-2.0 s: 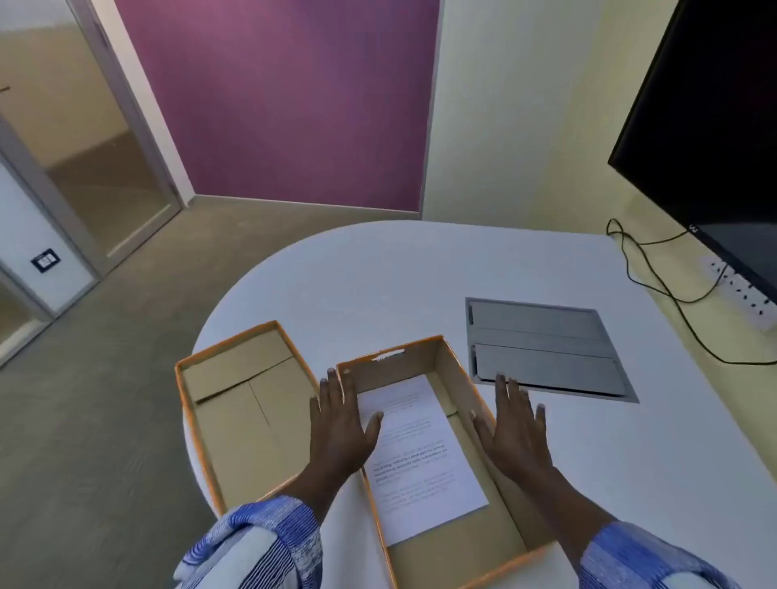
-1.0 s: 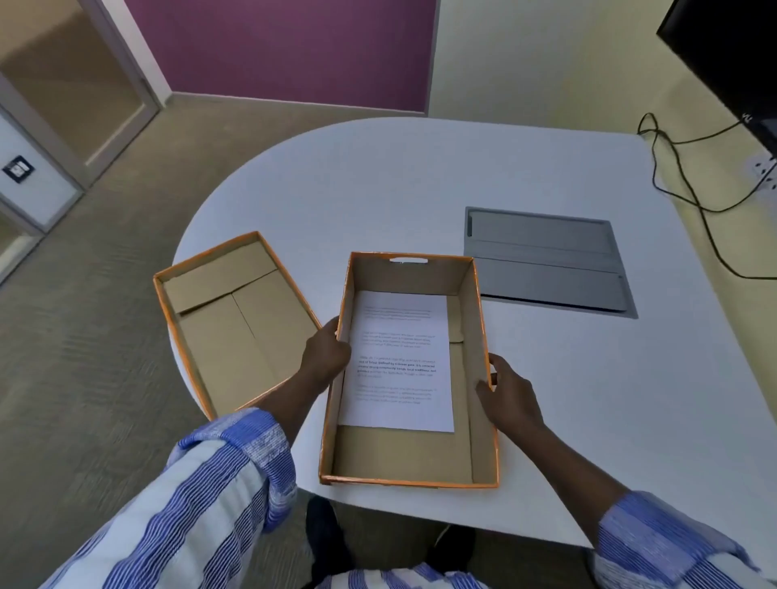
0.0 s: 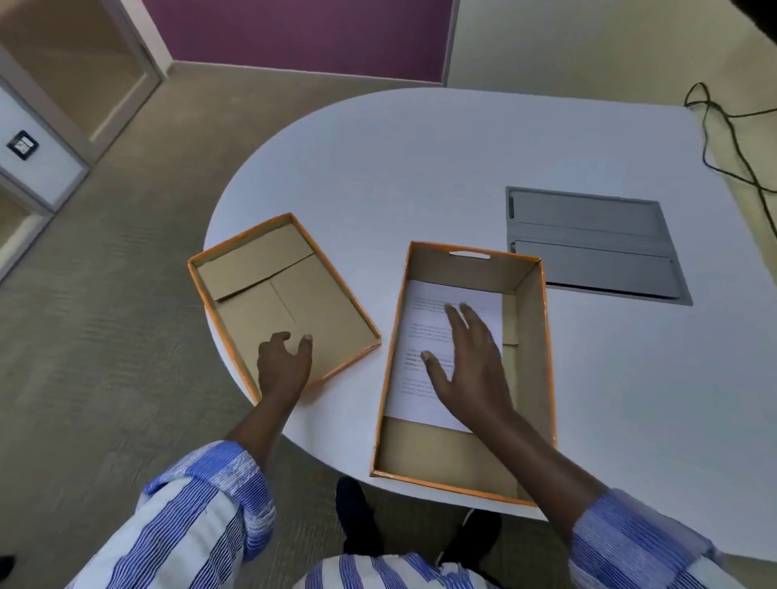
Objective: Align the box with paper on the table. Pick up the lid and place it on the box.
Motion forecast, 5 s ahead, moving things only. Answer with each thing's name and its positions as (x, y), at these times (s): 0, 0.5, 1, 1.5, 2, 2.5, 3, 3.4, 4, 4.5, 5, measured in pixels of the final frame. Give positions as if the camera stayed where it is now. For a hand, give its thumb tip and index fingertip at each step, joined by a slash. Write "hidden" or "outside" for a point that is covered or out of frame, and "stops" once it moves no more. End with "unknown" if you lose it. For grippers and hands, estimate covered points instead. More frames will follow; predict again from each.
orange box lid: (283, 304) (274, 310) (272, 315) (248, 255) (299, 91) (477, 210) (494, 346) (487, 361) (480, 368) (491, 368) (488, 359)
left hand: (307, 334)/(288, 336) (254, 382)/(217, 380) (238, 393)/(237, 376) (187, 268)/(177, 250) (106, 31)/(131, 59) (278, 185)/(299, 214) (364, 270)/(355, 275) (387, 253)/(382, 254) (418, 238)/(408, 236) (420, 242)/(403, 240) (416, 292)/(376, 294)
right hand: (428, 350)/(450, 308) (308, 324)/(336, 288) (320, 336)/(349, 308) (224, 336)/(223, 286) (334, 78)/(360, 59) (637, 220)/(640, 214) (608, 392)/(600, 379) (618, 394)/(611, 399) (570, 454)/(566, 450) (587, 437)/(583, 430) (584, 433)/(578, 427)

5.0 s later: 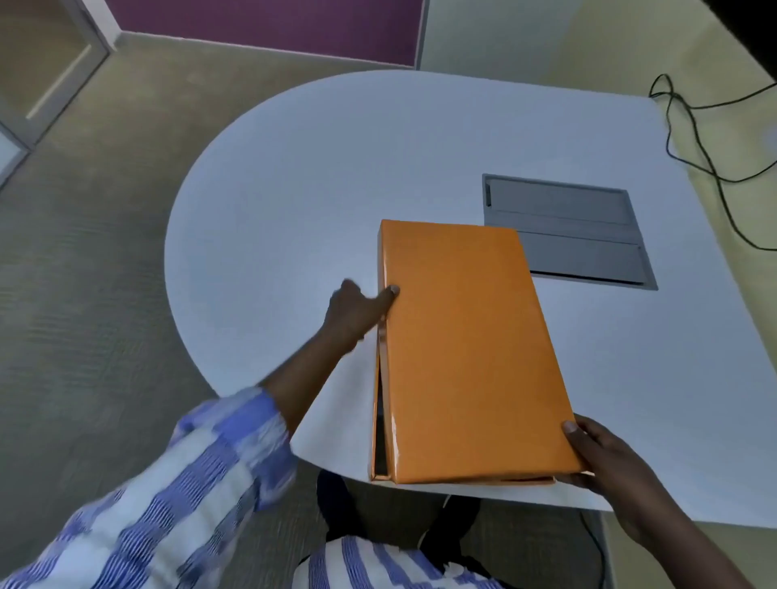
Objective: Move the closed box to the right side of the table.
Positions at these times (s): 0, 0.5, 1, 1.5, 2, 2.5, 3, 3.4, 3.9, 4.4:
orange cardboard box with paper inside: (461, 367) (461, 367) (461, 367) (461, 367) (461, 367) (461, 367) (461, 367) (461, 367) (456, 368) (510, 343)
orange box lid: (471, 350) (467, 353) (472, 361) (467, 372) (463, 368) (467, 367) (460, 365) (463, 367) (459, 362) (513, 337)
left hand: (398, 283)/(357, 286) (398, 371)/(375, 383) (400, 434)/(379, 468) (376, 451)/(365, 463) (382, 448)/(362, 438) (422, 439)/(381, 394) (432, 275)/(401, 235) (427, 278)/(400, 236) (378, 304)/(417, 316) (453, 283)/(466, 297)
right hand: (566, 419)/(559, 413) (564, 422)/(557, 415) (562, 430)/(556, 426) (553, 443)/(545, 431) (543, 438)/(546, 420) (521, 433)/(552, 382) (475, 277)/(508, 247) (481, 278)/(521, 244) (551, 325)/(515, 352) (598, 303)/(557, 312)

